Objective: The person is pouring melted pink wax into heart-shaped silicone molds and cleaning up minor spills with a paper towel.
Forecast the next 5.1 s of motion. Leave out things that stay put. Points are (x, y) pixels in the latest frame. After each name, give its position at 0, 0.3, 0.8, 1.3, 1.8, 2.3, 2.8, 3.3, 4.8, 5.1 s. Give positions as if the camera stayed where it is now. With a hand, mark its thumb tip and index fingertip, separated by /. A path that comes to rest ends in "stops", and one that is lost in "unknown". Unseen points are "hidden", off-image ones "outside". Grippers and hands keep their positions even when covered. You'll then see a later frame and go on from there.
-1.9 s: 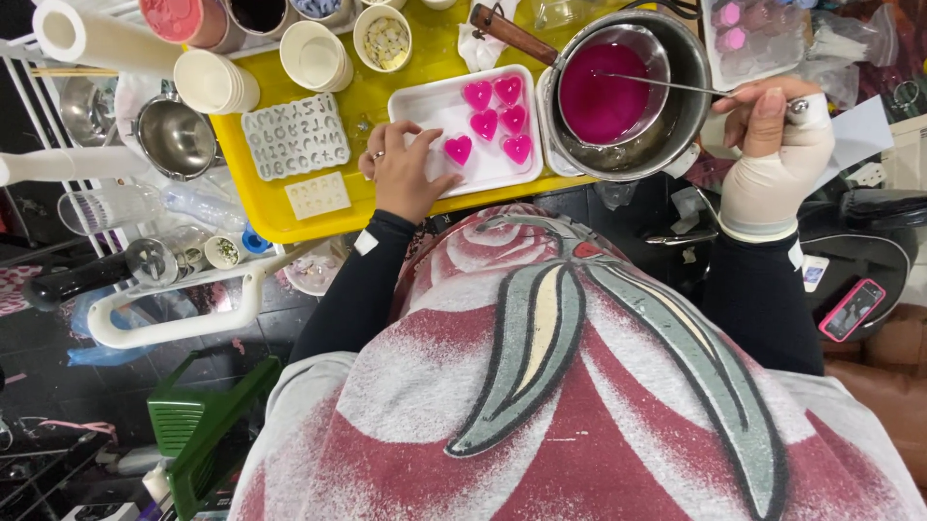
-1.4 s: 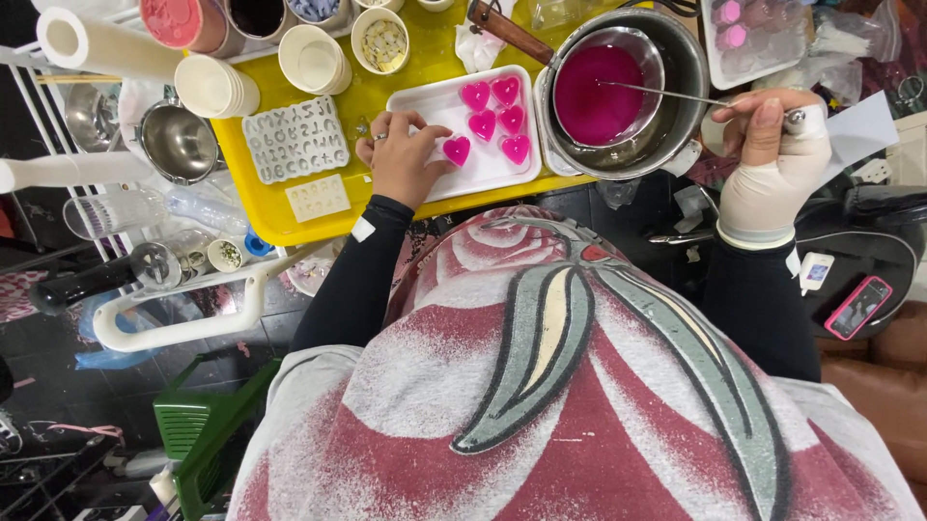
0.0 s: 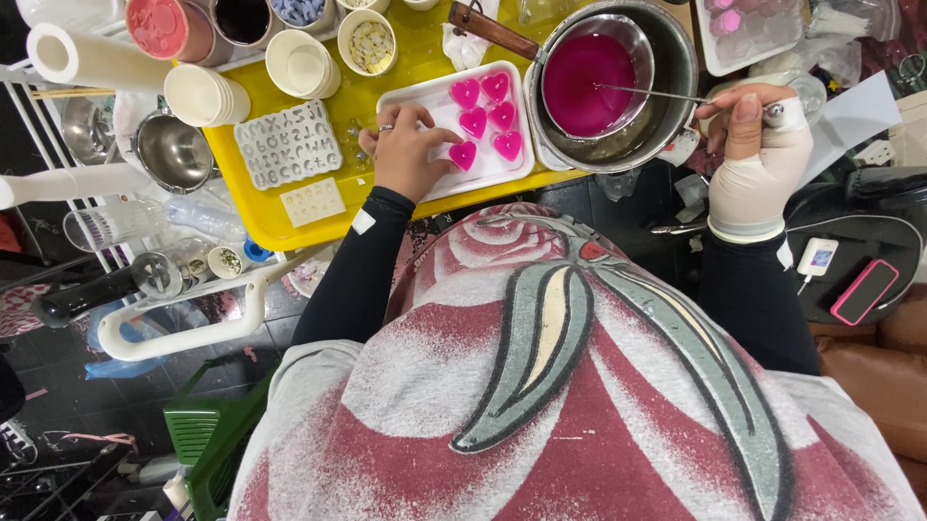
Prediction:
pink wax-filled heart mold: (462, 155) (468, 155) (475, 154) (475, 156) (443, 157) stops
thin metal ladle: (674, 95) (672, 95) (671, 95) (670, 96) (672, 95) (670, 97) (667, 106) (669, 102) (588, 117) (588, 121)
left hand: (453, 173)/(457, 149) (455, 172)/(462, 148) (463, 170)/(468, 146) (467, 172)/(469, 146) (454, 182)/(456, 147) (522, 183)/(528, 120) (531, 182)/(522, 119) (547, 179)/(528, 108) (333, 189)/(323, 153) (341, 183)/(341, 152)
right hand: (748, 98)/(725, 113) (747, 98)/(725, 112) (744, 100)/(723, 112) (740, 100)/(719, 112) (743, 97)/(723, 109) (733, 107)/(714, 111) (727, 113)/(709, 114) (729, 113)/(710, 114) (604, 129)/(612, 131) (611, 132)/(615, 141)

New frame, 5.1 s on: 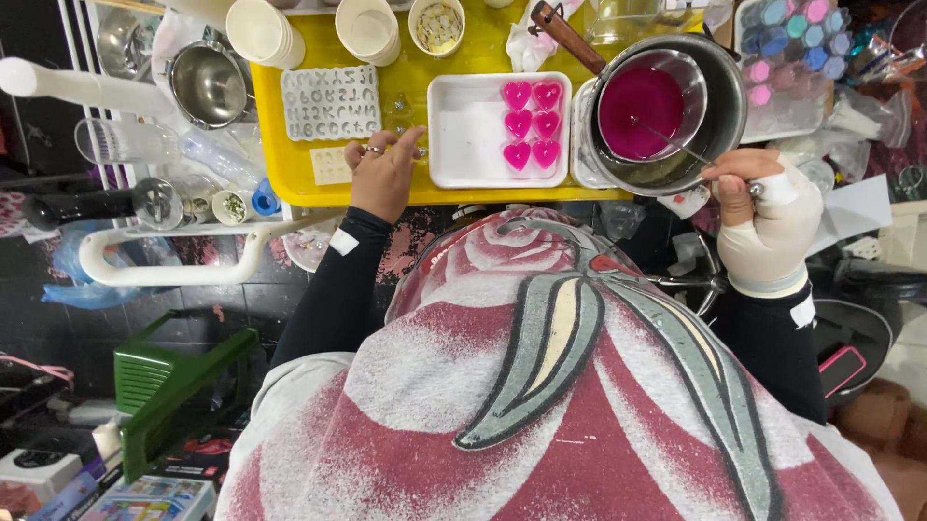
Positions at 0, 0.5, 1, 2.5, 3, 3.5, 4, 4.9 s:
clear empty heart mold: (419, 151) (441, 151) (465, 151) (459, 156) (456, 157) (458, 120) (469, 105) (467, 104)
left hand: (407, 159)/(420, 128) (420, 168)/(418, 150) (452, 176)/(467, 166) (464, 176)/(456, 142) (467, 180)/(455, 128) (468, 139)/(442, 75) (477, 130)/(449, 56) (469, 130)/(442, 55)
right hand: (717, 170)/(712, 180) (703, 168)/(701, 175) (706, 177)/(700, 186) (700, 174)/(693, 183) (701, 173)/(693, 181) stops

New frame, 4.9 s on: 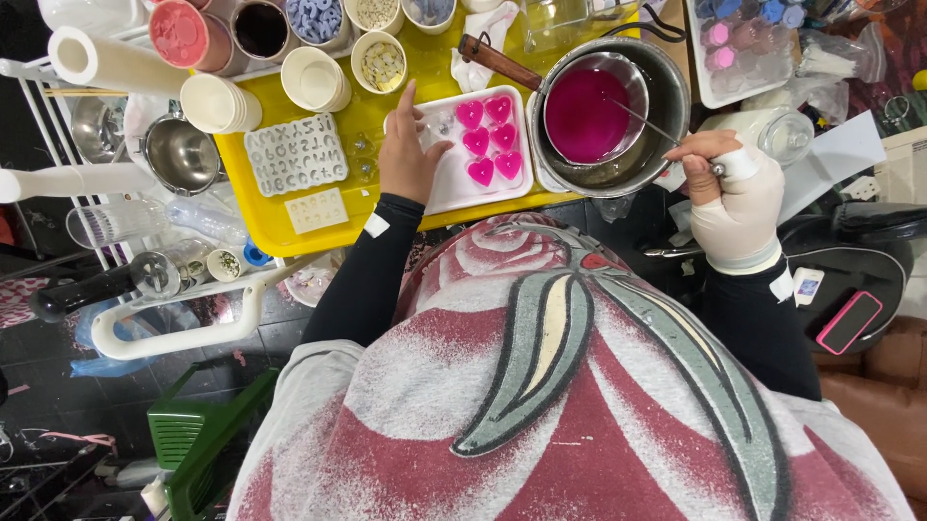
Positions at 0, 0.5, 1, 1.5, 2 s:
thin metal ladle: (660, 133) (659, 133) (644, 170) (643, 195) (689, 183)
left hand: (449, 149)/(409, 84) (446, 149)/(403, 82) (483, 88)/(481, 29) (516, 94)/(500, 66) (517, 139)/(506, 124)
right hand: (681, 154)/(676, 159) (681, 154)/(676, 159) (659, 184)/(661, 183) (669, 204)/(669, 197) (686, 184)/(685, 183)

